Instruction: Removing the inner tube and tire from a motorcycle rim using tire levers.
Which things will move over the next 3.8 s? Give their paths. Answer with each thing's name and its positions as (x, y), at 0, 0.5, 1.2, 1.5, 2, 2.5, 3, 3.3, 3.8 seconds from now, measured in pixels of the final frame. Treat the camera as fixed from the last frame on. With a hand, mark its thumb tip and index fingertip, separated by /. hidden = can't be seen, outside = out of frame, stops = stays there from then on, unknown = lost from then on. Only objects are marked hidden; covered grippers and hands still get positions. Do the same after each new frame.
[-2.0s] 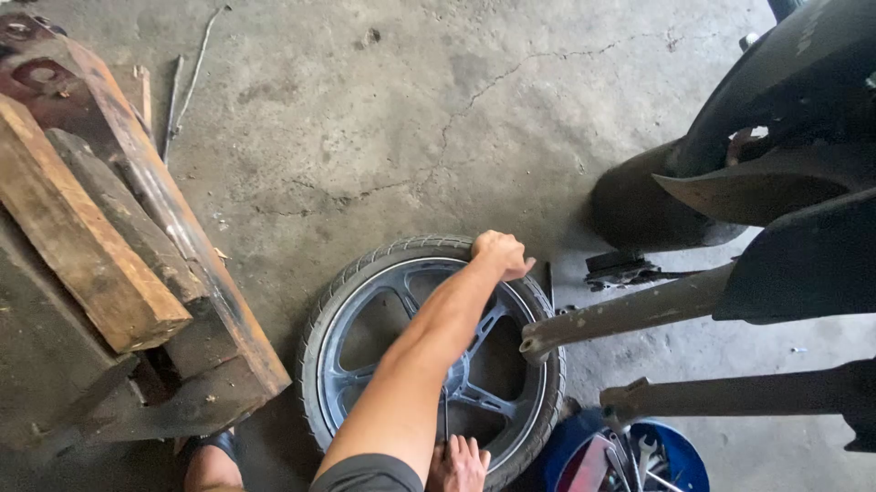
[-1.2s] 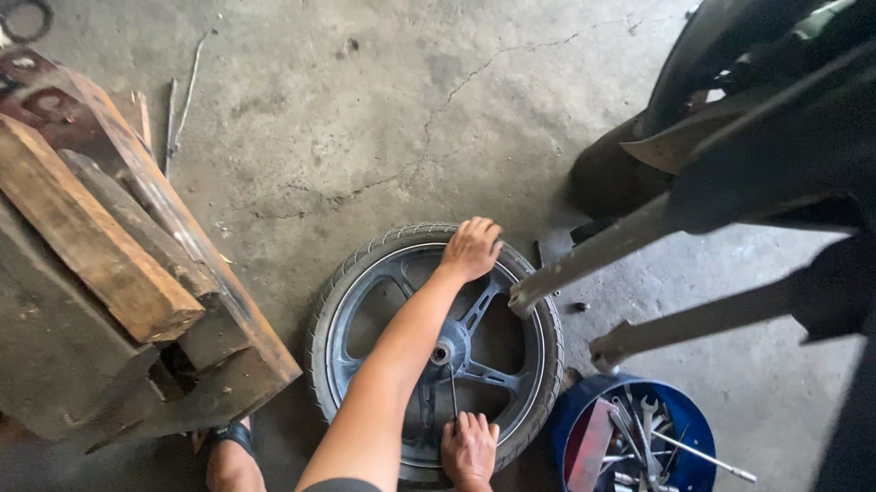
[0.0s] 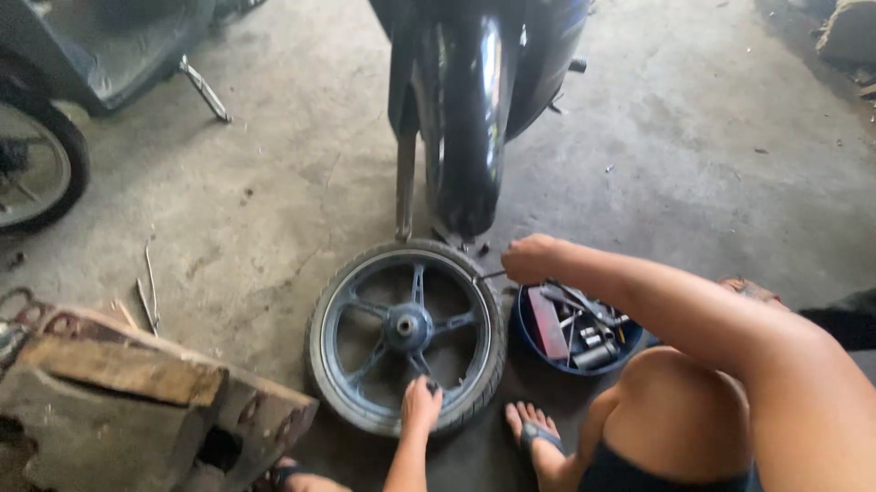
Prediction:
five-spoke motorcycle wheel with tire: (408, 335) (407, 350) (405, 337) (394, 338) (402, 329) (404, 326) (415, 312) (399, 318) (401, 324)
slim metal socket wrench: (498, 273) (520, 272) (526, 154) (518, 159) (521, 252) (534, 247) stops
left hand: (439, 389)/(430, 380) (438, 412)/(428, 404) (434, 398)/(425, 394) (425, 402)/(414, 401) (433, 389)/(422, 389) (447, 372)/(421, 381) stops
right hand: (521, 277)/(524, 276) (513, 287)/(525, 296) (518, 203)/(516, 219) (510, 208)/(507, 223) (508, 270)/(505, 285) (511, 269)/(524, 264) (517, 309)/(519, 288) (585, 301)/(586, 281) (587, 286)/(591, 278)

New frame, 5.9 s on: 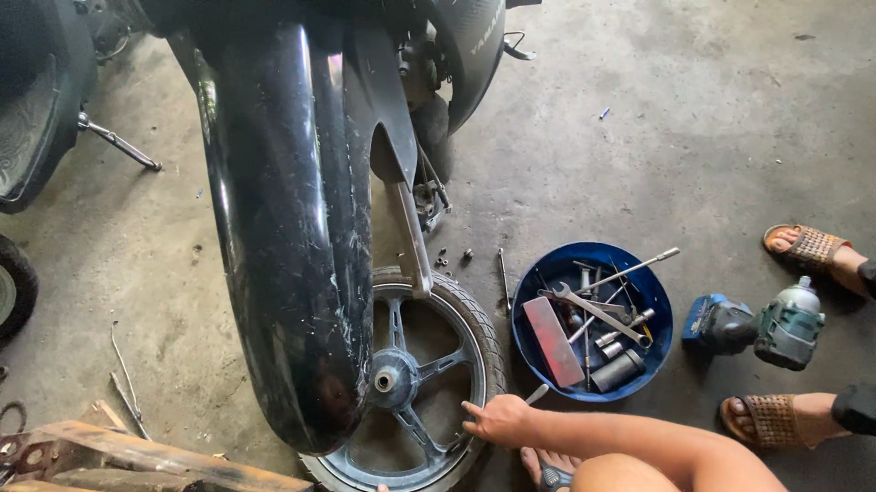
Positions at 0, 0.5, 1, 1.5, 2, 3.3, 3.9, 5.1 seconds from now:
five-spoke motorcycle wheel with tire: hidden (393, 396) (394, 350) (380, 335) (384, 333) (384, 328) (391, 325) (384, 335)
steel tire lever: (517, 407) (507, 411) (470, 405) (493, 371) (495, 376) (488, 384) (490, 368) (505, 333)
steel tire lever: (506, 415) (490, 420) (472, 405) (500, 408) (532, 411) stops
right hand: (500, 446)/(466, 428) (480, 433)/(463, 428) (484, 401)/(459, 389) (505, 392)/(504, 378) (511, 389)/(508, 373) (477, 386)/(475, 377) (467, 366)/(484, 376) (475, 330)/(497, 342)

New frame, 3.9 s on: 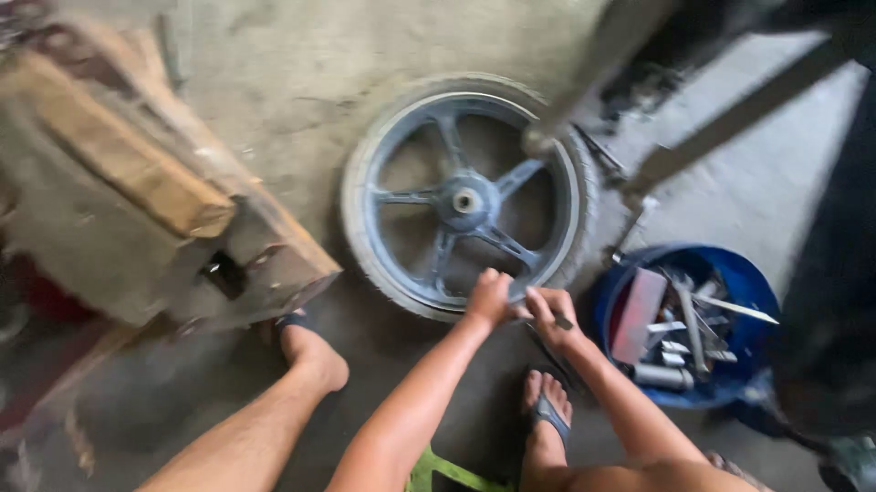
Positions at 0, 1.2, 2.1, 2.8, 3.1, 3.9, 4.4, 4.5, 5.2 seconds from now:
five-spoke motorcycle wheel with tire: (468, 200) (466, 207) (463, 210) (458, 210) (456, 208) (455, 210) (453, 203) (454, 201) (443, 207)
steel tire lever: (547, 310) (584, 292) (579, 286) (563, 293) (544, 283) (533, 270) (538, 277) (537, 277) (527, 292)
left hand: (526, 302)/(507, 284) (395, 274)/(382, 259) (362, 116)/(362, 147) (404, 84)/(399, 107) (401, 94)/(400, 109) (402, 97)/(397, 115) (470, 70)/(452, 92) (466, 68)/(451, 89) (513, 79)/(497, 93)
right hand: (528, 293)/(533, 311) (555, 268)/(563, 292) (551, 268)/(564, 291) (535, 273)/(547, 293) (521, 267)/(537, 286) (512, 253)/(528, 274) (517, 256)/(524, 270) (517, 257)/(523, 267) (507, 275)/(513, 285)

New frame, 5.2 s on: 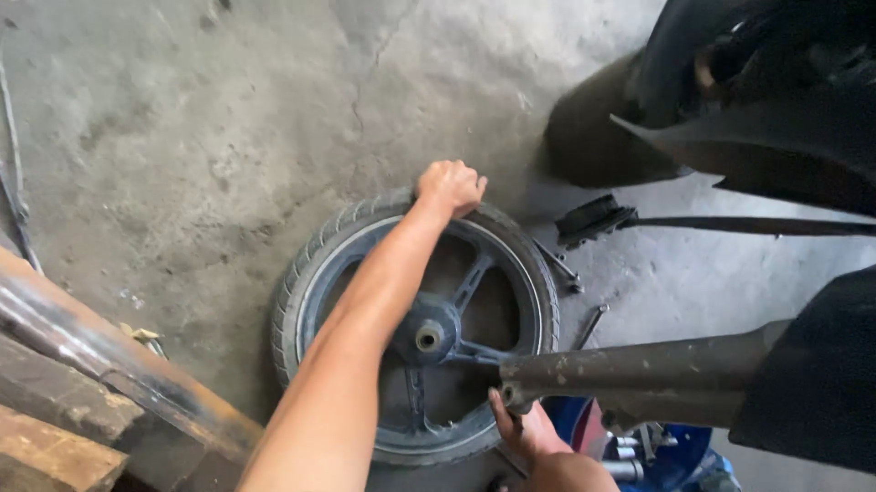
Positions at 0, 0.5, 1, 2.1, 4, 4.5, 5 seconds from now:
five-spoke motorcycle wheel with tire: (418, 328) (408, 335) (413, 343) (393, 345) (406, 389) (476, 396) (504, 371)
steel tire lever: (515, 418) (503, 417) (500, 403) (472, 382) (468, 363) (482, 360) (489, 353)
left hand: (488, 181)/(467, 187) (519, 221)/(500, 221) (486, 192)/(463, 195) (365, 174)/(357, 191) unknown
right hand: (491, 398)/(497, 407) (482, 400)/(491, 414) (478, 384)/(489, 402) (454, 366)/(461, 371) (440, 349)/(453, 339) (462, 344)/(469, 335) (447, 328)/(459, 302)

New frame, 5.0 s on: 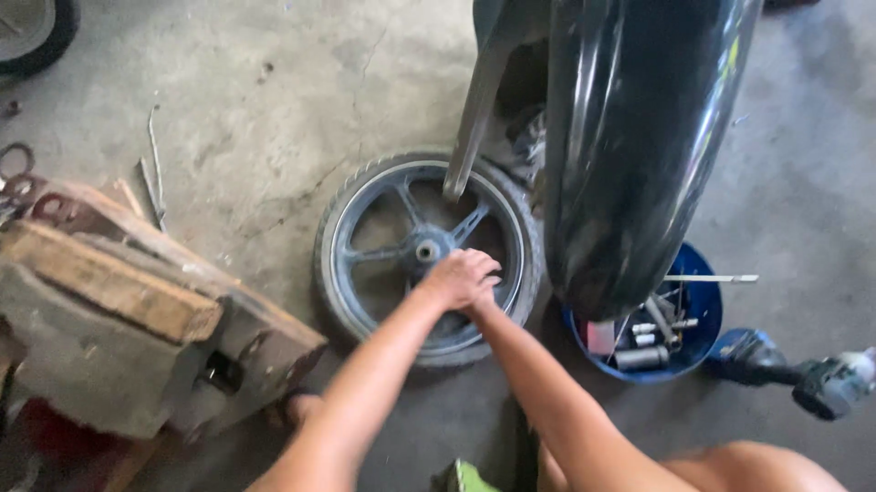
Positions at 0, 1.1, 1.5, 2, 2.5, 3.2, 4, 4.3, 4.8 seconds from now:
steel tire lever: (472, 292) (448, 311) (444, 312) (438, 315) (432, 318) (436, 335) (437, 321) (436, 313) (435, 300)
steel tire lever: hidden (523, 365) (540, 367) (509, 354) (513, 368) (493, 350) (505, 345) (517, 343) (526, 341)
left hand: (491, 286)/(489, 273) (464, 298)/(455, 287) (452, 319)/(447, 296) (445, 321)/(437, 311) (443, 315)/(434, 315) (445, 344)/(439, 347) (447, 331)/(444, 333) (456, 300)/(452, 296) (464, 296)/(449, 302)
right hand: (451, 292)/(456, 269) (521, 381)/(526, 355) (541, 368)/(543, 362) (528, 366)/(524, 341) (517, 375)/(516, 360) (507, 372)/(503, 354) (514, 363)/(510, 342) (519, 365)/(515, 343) (495, 326)/(494, 330)

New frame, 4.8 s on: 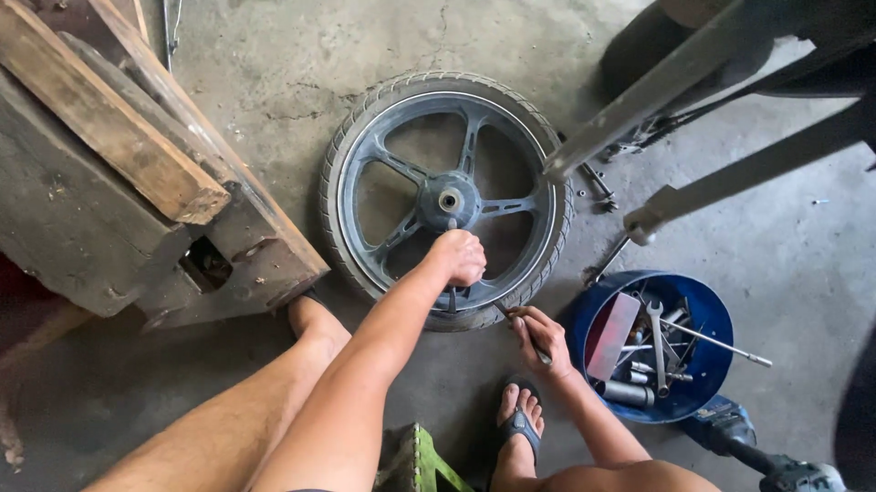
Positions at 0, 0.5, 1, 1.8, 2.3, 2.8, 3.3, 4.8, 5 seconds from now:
steel tire lever: (453, 267) (460, 262) (460, 263) (441, 281) (473, 343) (498, 372) (503, 371) (536, 331) (542, 329)
steel tire lever: (524, 335) (515, 296) (500, 259) (497, 250) (494, 248) (502, 255) (500, 255) (488, 266) (488, 268)
left hand: (482, 272)/(464, 272) (482, 269)/(470, 268) (485, 263)/(477, 264) (460, 287)/(446, 278) (484, 340)/(470, 336) (522, 224)/(523, 202) (507, 227)/(522, 185) (523, 231)/(516, 218) (522, 231)/(516, 218)
right hand: (516, 319)/(512, 322) (496, 280)/(502, 292) (485, 228)/(493, 240) (473, 214)/(491, 218) (479, 204)/(485, 216) (482, 233)/(483, 221) (502, 395)/(494, 375) (541, 350)/(540, 337) (547, 348)/(545, 336)

